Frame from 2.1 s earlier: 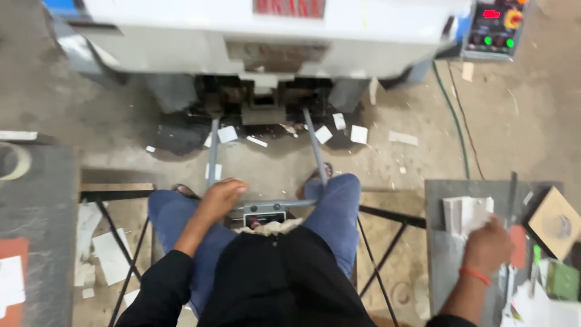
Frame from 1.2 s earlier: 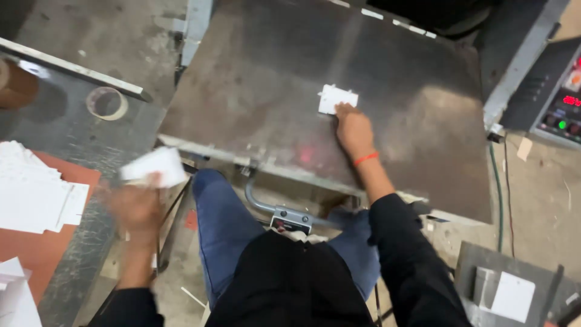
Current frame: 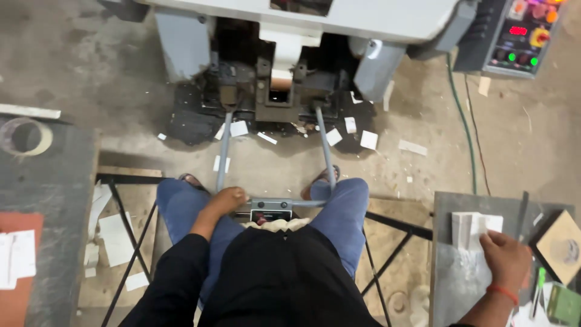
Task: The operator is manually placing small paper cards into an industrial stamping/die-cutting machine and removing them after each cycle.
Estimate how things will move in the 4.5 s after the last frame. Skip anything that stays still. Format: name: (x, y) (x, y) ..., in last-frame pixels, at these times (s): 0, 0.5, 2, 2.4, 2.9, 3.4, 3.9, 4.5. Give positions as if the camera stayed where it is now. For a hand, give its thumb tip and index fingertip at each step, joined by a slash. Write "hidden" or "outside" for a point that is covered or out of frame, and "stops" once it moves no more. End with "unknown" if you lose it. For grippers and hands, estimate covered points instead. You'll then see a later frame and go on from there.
white paper card: (488, 231) (532, 219) hidden hidden hidden (285, 92) (105, 194) hidden
white paper card: hidden (490, 239) (490, 239) (485, 227) (488, 225) (372, 125) (289, 77) hidden
left hand: (247, 201)/(242, 200) (269, 174)/(269, 168) (135, 220)/(124, 211) (250, 200)/(249, 189) (246, 188)/(246, 183) (308, 136)/(308, 120) (107, 205)/(101, 199) (109, 222)/(100, 205)
right hand: (478, 236)/(488, 236) (524, 248)/(521, 237) (356, 145)/(358, 138) (466, 229)/(478, 230) (481, 234)/(488, 236) (377, 154)/(379, 135) (295, 91)/(290, 79) (333, 147)/(336, 144)

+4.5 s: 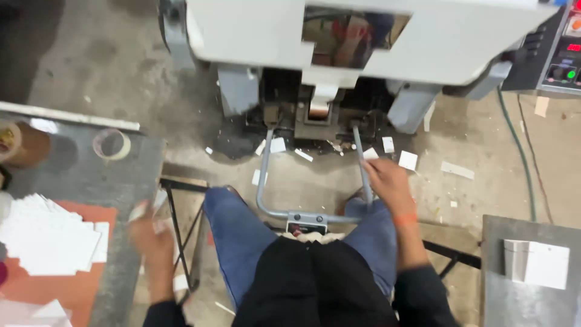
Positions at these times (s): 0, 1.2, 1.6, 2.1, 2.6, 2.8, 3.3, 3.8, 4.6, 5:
white paper card: hidden (332, 33) (313, 149) (55, 240) hidden hidden hidden hidden hidden hidden
white paper card: (547, 265) (569, 214) (327, 133) (330, 59) hidden hidden hidden (334, 49) (67, 228) hidden
white paper card: hidden hidden (541, 266) (541, 266) (541, 266) (541, 266) (547, 259) (520, 162) (328, 70) hidden
left hand: (160, 223)/(154, 207) (318, 226)/(326, 217) (326, 187)/(321, 152) (80, 251)/(72, 239) (246, 218)/(241, 201) (284, 220)/(291, 203) (282, 201)/(281, 195) (347, 161)/(348, 161) (79, 250)/(73, 236) (144, 232)/(142, 225)
right hand: (365, 164)/(367, 161) (561, 247)/(562, 227) (338, 148)/(329, 131) (321, 73)/(332, 59) (348, 187)/(352, 184) (489, 208)/(487, 197) (527, 264)/(547, 266) (523, 189)/(525, 171) (320, 86)/(332, 74) (352, 111)/(352, 110)

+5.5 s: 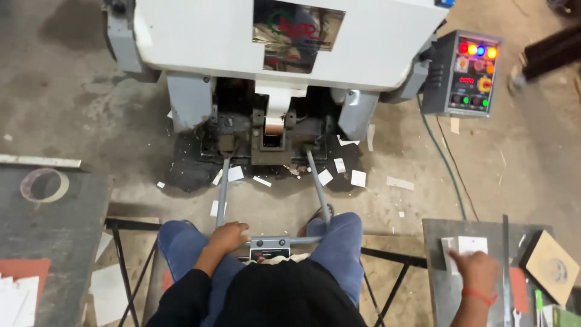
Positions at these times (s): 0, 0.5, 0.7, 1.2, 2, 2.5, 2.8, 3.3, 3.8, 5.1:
white paper card: hidden hidden hidden (272, 181) outside hidden hidden hidden hidden hidden
white paper card: (473, 248) (478, 248) (510, 230) (282, 157) hidden hidden hidden (288, 54) (271, 187) hidden
white paper card: hidden hidden (476, 254) (476, 254) (476, 254) (472, 246) (476, 247) (494, 216) (280, 156) hidden
left hand: (248, 239)/(247, 227) (245, 223)/(245, 220) (270, 210)/(266, 207) (291, 215)/(283, 186) (22, 304)/outside (248, 239)/(248, 226) (241, 239)/(237, 234) (281, 206)/(285, 202) (286, 229)/(281, 196) (250, 229)/(250, 220)
right hand: (454, 251)/(476, 266) (471, 260)/(473, 264) (505, 265)/(504, 253) (290, 173)/(285, 159) (313, 54)/(312, 49) (455, 247)/(473, 263) (469, 256)/(475, 256) (495, 242)/(492, 228) (287, 169)/(280, 155) (454, 237)/(472, 247)

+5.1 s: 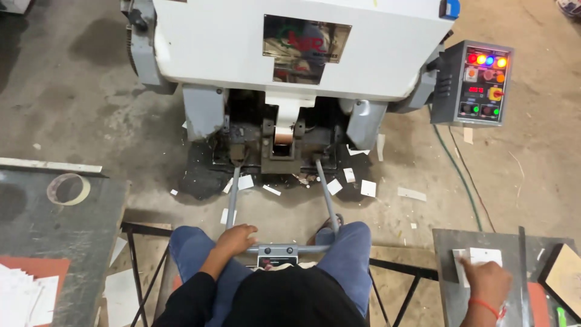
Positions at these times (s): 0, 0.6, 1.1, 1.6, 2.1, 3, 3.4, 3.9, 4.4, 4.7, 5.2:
white paper card: hidden hidden (282, 157) (47, 264) hidden hidden hidden hidden hidden hidden hidden
white paper card: (486, 260) (488, 262) (316, 157) (288, 120) hidden hidden (291, 97) (245, 213) (15, 296) hidden hidden
white paper card: hidden hidden (485, 264) (485, 264) (485, 264) (489, 258) (448, 181) (284, 152) (289, 58) hidden hidden
left hand: (255, 242)/(255, 232) (257, 232)/(256, 228) (302, 178)/(290, 155) (58, 283)/(50, 271) (150, 267)/(144, 259) (253, 230)/(255, 226) (304, 186)/(306, 182) (243, 238)/(254, 220) (18, 313)/(8, 308) (193, 272)/(193, 255) (254, 237)/(254, 230)
right hand: (465, 254)/(484, 264) (486, 278)/(491, 277) (327, 176)/(320, 163) (285, 133)/(290, 122) (322, 166)/(321, 160) (485, 272)/(489, 270) (461, 205)/(458, 191) (292, 168)/(283, 158) (294, 53)/(298, 40) (356, 168)/(356, 165) (470, 267)/(491, 276)

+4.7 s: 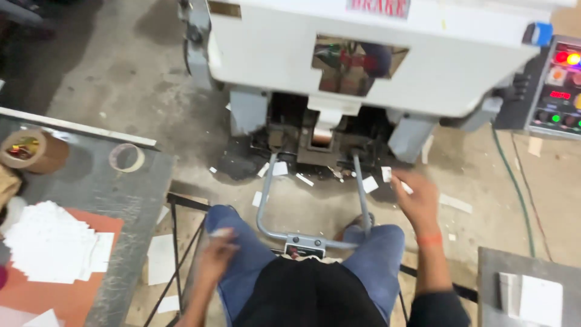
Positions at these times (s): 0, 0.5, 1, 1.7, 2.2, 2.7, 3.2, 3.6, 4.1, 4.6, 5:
white paper card: hidden hidden hidden (288, 208) (80, 243) hidden hidden hidden hidden hidden hidden
white paper card: (541, 300) (543, 293) (455, 235) (326, 149) (340, 52) hidden hidden hidden (320, 167) (74, 230) hidden
white paper card: hidden hidden (542, 296) (542, 296) (542, 296) (542, 296) (542, 289) outside (334, 151) (339, 86) hidden
left hand: (224, 252)/(225, 236) (283, 227)/(284, 220) (298, 214)/(293, 215) (283, 232)/(294, 211) (89, 257)/(81, 249) (278, 242)/(281, 236) (279, 225)/(279, 220) (307, 210)/(310, 206) (332, 207)/(327, 176) (95, 247)/(86, 236) (161, 243)/(150, 231)
right hand: (399, 175)/(400, 171) (517, 300)/(542, 315) unknown

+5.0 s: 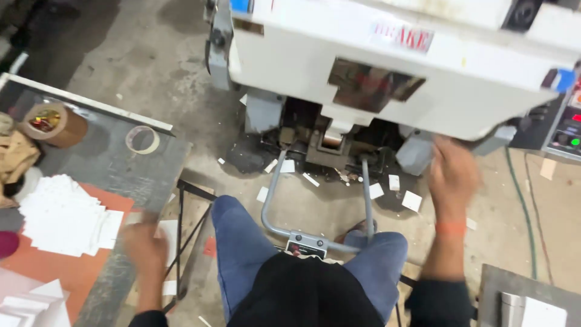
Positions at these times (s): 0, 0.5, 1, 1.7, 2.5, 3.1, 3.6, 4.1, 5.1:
white paper card: hidden hidden hidden (321, 192) (110, 221) hidden hidden hidden hidden
white paper card: (545, 314) (547, 315) (464, 251) (339, 155) hidden hidden hidden (349, 140) (116, 218)
white paper card: hidden hidden (550, 317) (550, 317) (550, 317) (545, 311) (469, 243) (372, 155) hidden
left hand: (162, 231)/(152, 218) (298, 227)/(301, 215) (294, 214)/(296, 209) (315, 225)/(321, 196) (141, 221)/(129, 218) (281, 231)/(277, 222) (287, 203)/(290, 201) (352, 180)/(352, 160) (144, 216)/(138, 209)
right hand: (440, 151)/(443, 146) (526, 320)/outside unknown

